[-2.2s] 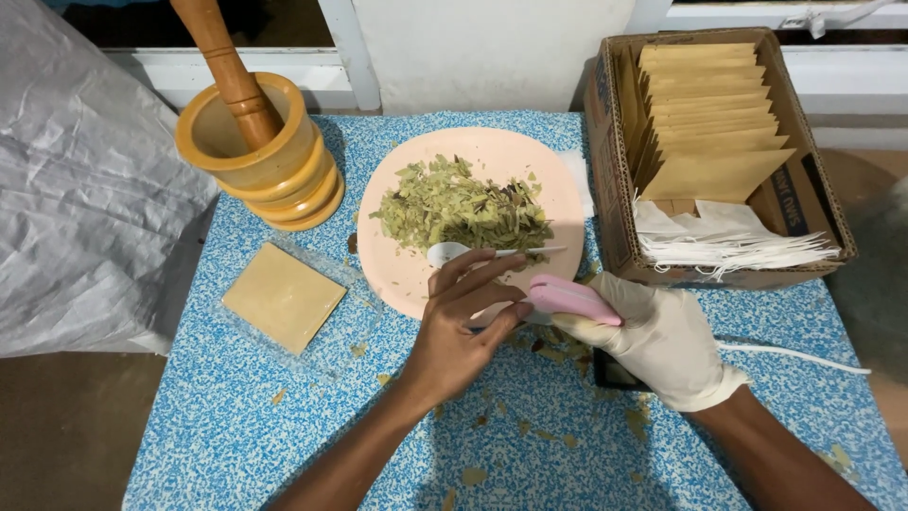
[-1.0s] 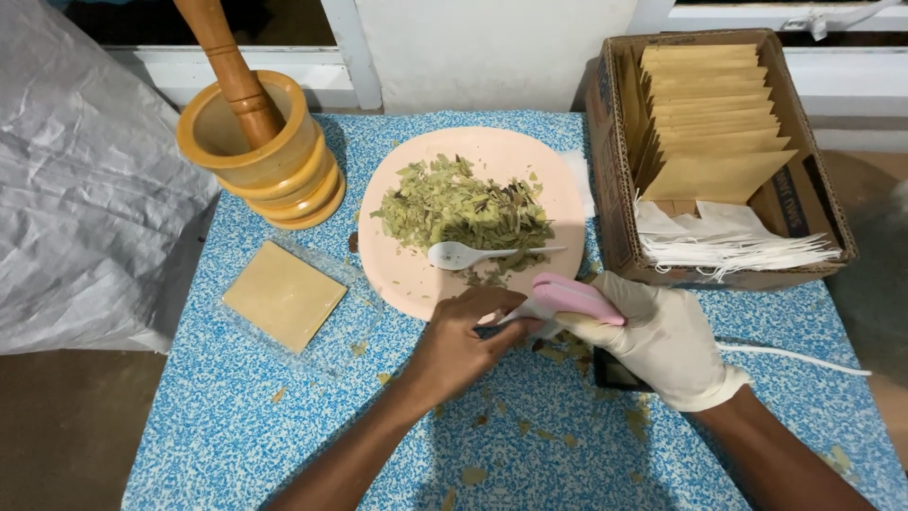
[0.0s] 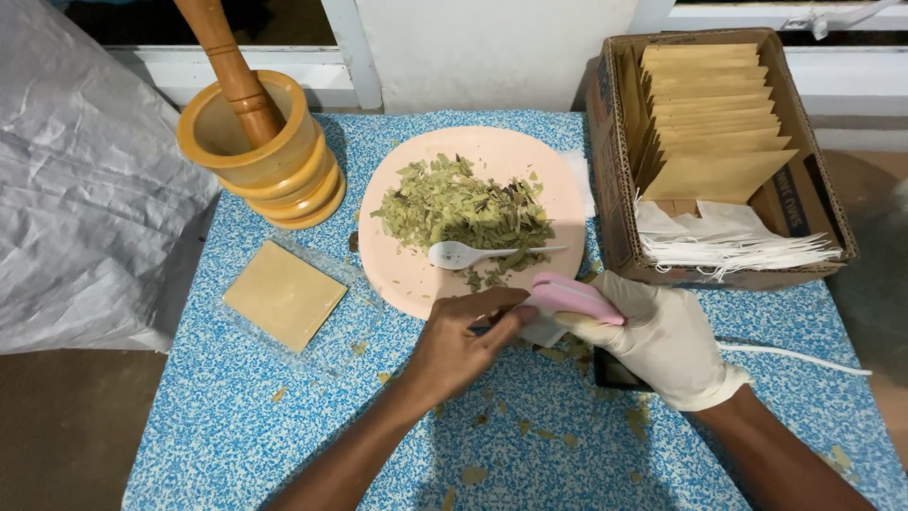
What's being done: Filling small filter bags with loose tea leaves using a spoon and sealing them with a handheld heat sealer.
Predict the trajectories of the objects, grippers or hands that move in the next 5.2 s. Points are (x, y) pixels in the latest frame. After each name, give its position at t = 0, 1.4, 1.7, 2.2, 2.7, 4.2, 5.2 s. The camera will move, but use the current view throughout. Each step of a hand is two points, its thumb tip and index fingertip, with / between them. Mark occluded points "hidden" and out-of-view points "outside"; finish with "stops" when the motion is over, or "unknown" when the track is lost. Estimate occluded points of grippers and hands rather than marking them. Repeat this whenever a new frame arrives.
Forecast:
left hand: (528, 322)/(526, 303) (521, 311)/(522, 298) (522, 313)/(522, 303) (527, 310)/(524, 302) (527, 304)/(523, 297) (522, 305)/(522, 297) (530, 309)/(525, 302)

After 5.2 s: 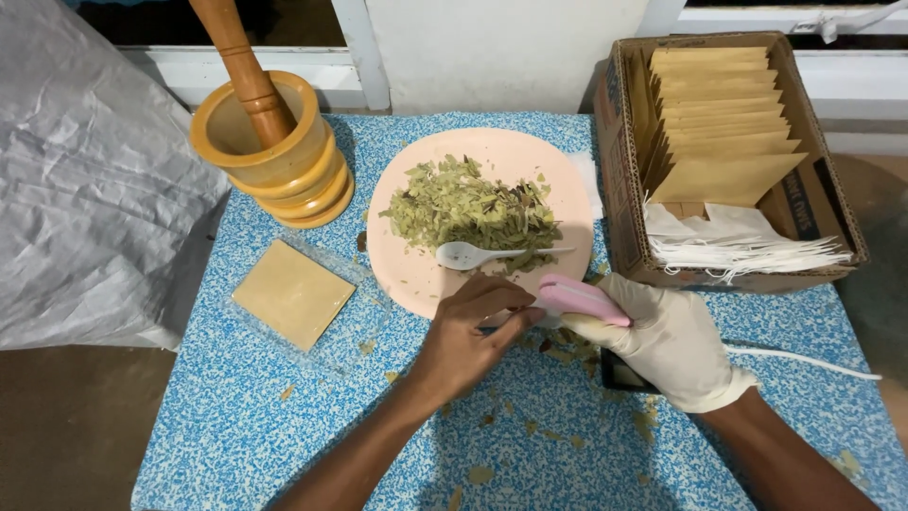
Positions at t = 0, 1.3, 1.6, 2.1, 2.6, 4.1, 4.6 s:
pink handheld heat sealer: (587, 301) (586, 301) (584, 302) (585, 301) (586, 301) (741, 360) (739, 357)
small white filter tea bag: (541, 315) (541, 316) (540, 318) (540, 319) (541, 316) (550, 292) (554, 294)
left hand: (538, 310)/(533, 303) (538, 310)/(535, 305) (537, 311)/(533, 308) (536, 309)/(533, 306) (536, 312)/(531, 309) (529, 303)/(526, 282) (529, 308)/(527, 284)
right hand: (577, 315)/(603, 314) (577, 315)/(606, 317) (578, 317)/(602, 313) (577, 318)/(604, 316) (576, 313)/(606, 316) (714, 396)/(740, 309) (699, 389)/(732, 301)

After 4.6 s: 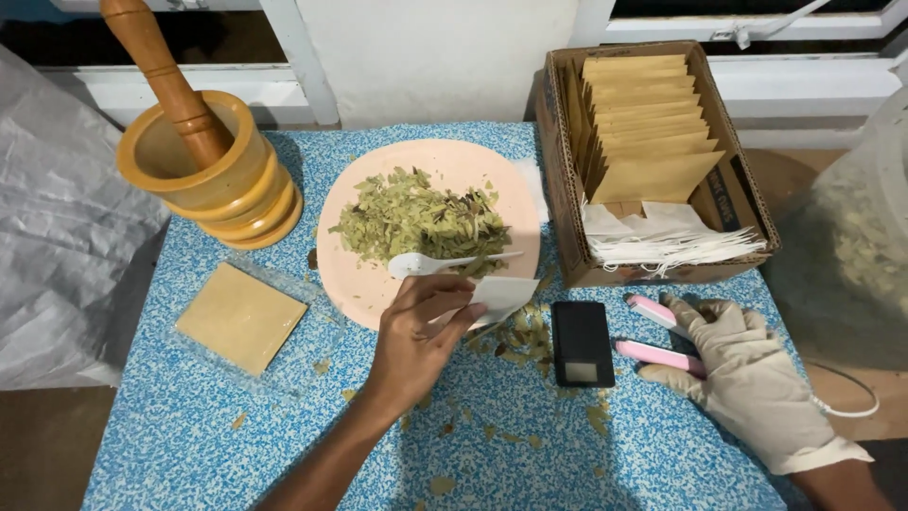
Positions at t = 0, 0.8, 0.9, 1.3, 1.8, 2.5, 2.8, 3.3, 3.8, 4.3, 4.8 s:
pink handheld heat sealer: (681, 346) (725, 355) stops
small white filter tea bag: (501, 299) (506, 295) (508, 292) (503, 289) (479, 270) (467, 303) (469, 304) (474, 307) (415, 237) (400, 226) (406, 234)
left hand: (477, 315)/(475, 292) (488, 319)/(488, 306) (488, 318)/(488, 306) (480, 313)/(481, 295) (468, 300)/(447, 267) (461, 312)/(447, 261) (469, 326)/(462, 293) (474, 326)/(472, 324) (422, 251)/(416, 253) (402, 236)/(403, 238) (401, 245)/(401, 245)
right hand: (647, 380)/(672, 294) (500, 316)/(486, 284) (503, 311)/(487, 288) (500, 317)/(492, 272) (482, 296)/(475, 272) (477, 315)/(468, 303) (473, 314)/(463, 301) (474, 330)/(470, 317) (413, 345)/(408, 326) (393, 343)/(392, 339) (423, 316)/(420, 315)

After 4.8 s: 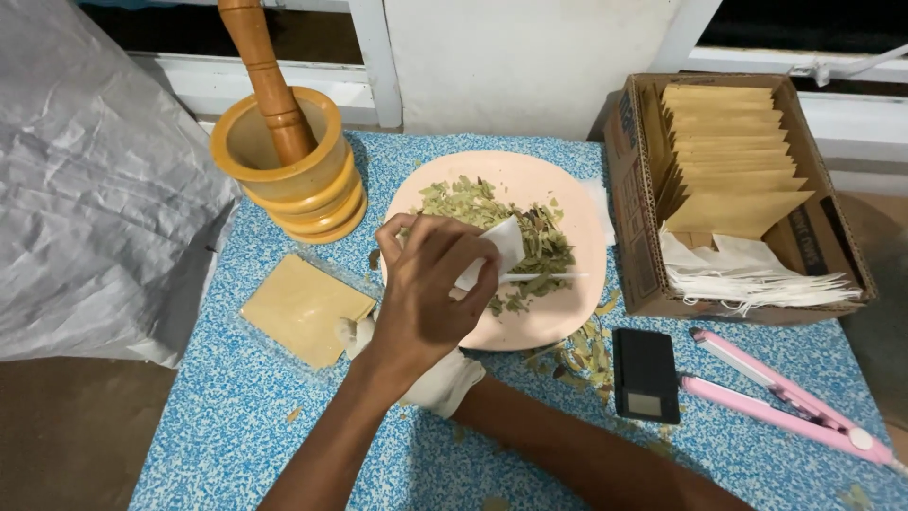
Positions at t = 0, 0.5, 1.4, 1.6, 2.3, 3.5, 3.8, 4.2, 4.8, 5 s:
small white filter tea bag: (498, 248) (501, 249) (516, 275) (537, 288) (538, 296) (567, 306) (573, 315) (579, 326) (580, 331) (580, 333)
brown paper envelope: (308, 311) (314, 310) (504, 368) (575, 369) (601, 364) (595, 376) (593, 379) (594, 388) (593, 400) (592, 403)
left hand: (491, 259)/(494, 259) (493, 259)/(495, 262) (514, 287)/(511, 293) (538, 302)/(532, 311) (542, 305)/(533, 309) (567, 332)/(563, 333) (578, 341)/(567, 336) (579, 355)/(569, 345) (581, 353)/(577, 352) (584, 360)/(578, 352)
right hand: (471, 326)/(467, 326) (428, 350)/(427, 351) (548, 359)/(548, 352) (581, 341)/(578, 332) (592, 324)/(593, 301) (592, 325)/(586, 319) (597, 331)/(597, 336) (601, 345)/(595, 334) (601, 360)/(575, 353) (612, 366)/(574, 355)

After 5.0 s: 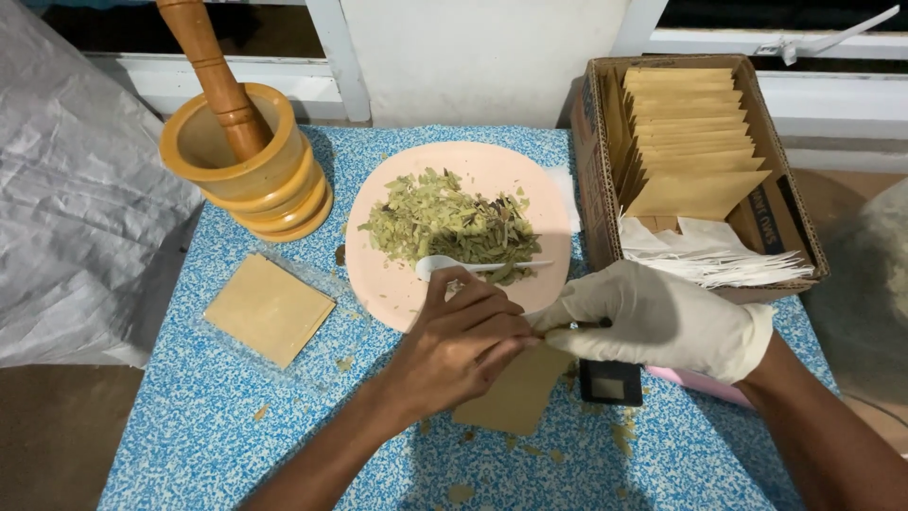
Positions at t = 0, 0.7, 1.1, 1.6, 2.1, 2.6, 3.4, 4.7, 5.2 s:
small white filter tea bag: (532, 318) (431, 230) (470, 275) (482, 274) (471, 309) (452, 243) (420, 274) (420, 274) (432, 269)
brown paper envelope: (516, 383) (545, 222) (503, 260) (509, 270) (488, 265) (511, 236) (521, 247) (527, 252) (534, 255)
left hand: (536, 344)/(530, 336) (445, 247)/(440, 249) (510, 289)/(479, 284) (508, 292)/(494, 290) (501, 296)/(496, 299) (461, 269)/(461, 270) (453, 250)/(456, 254) (452, 251)/(459, 253) (464, 260)/(463, 257)
right hand: (558, 349)/(526, 339) (606, 245)/(598, 232) (557, 286)/(535, 287) (542, 291)/(529, 276) (528, 301)/(518, 286) (582, 270)/(571, 259) (566, 262)/(584, 250) (567, 259)/(574, 253) (564, 263)/(575, 261)

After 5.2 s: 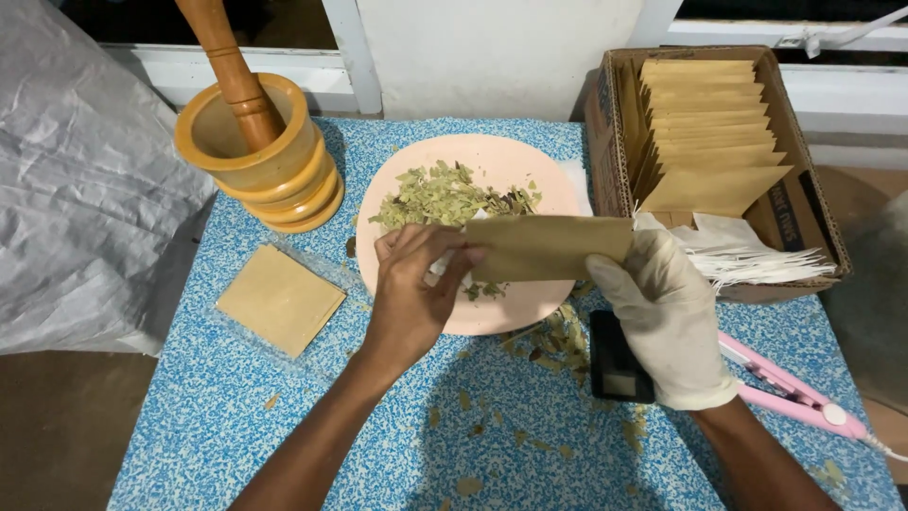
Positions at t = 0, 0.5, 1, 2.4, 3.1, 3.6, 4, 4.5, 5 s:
small white filter tea bag: (444, 261) (448, 265) (474, 232) (477, 237) (463, 233) (458, 221) (520, 223) (535, 257) (527, 252)
brown paper envelope: (548, 248) (554, 247) (552, 258) (543, 272) (531, 273) (516, 279) (518, 287) (520, 301) (509, 293)
left hand: (476, 252)/(475, 250) (483, 261)/(479, 259) (484, 258)/(476, 253) (475, 250)/(478, 251) (467, 243)/(467, 244) (453, 239)/(454, 228) (530, 336)/(516, 244) (544, 347)/(533, 262) (544, 335)/(518, 257)
right hand: (579, 256)/(590, 254) (578, 243)/(578, 230) (584, 263)/(594, 262) (575, 289)/(568, 267) (567, 292)/(551, 270) (596, 308)/(547, 295) (593, 324)/(561, 308) (566, 328)/(526, 301) (584, 311)/(536, 303)

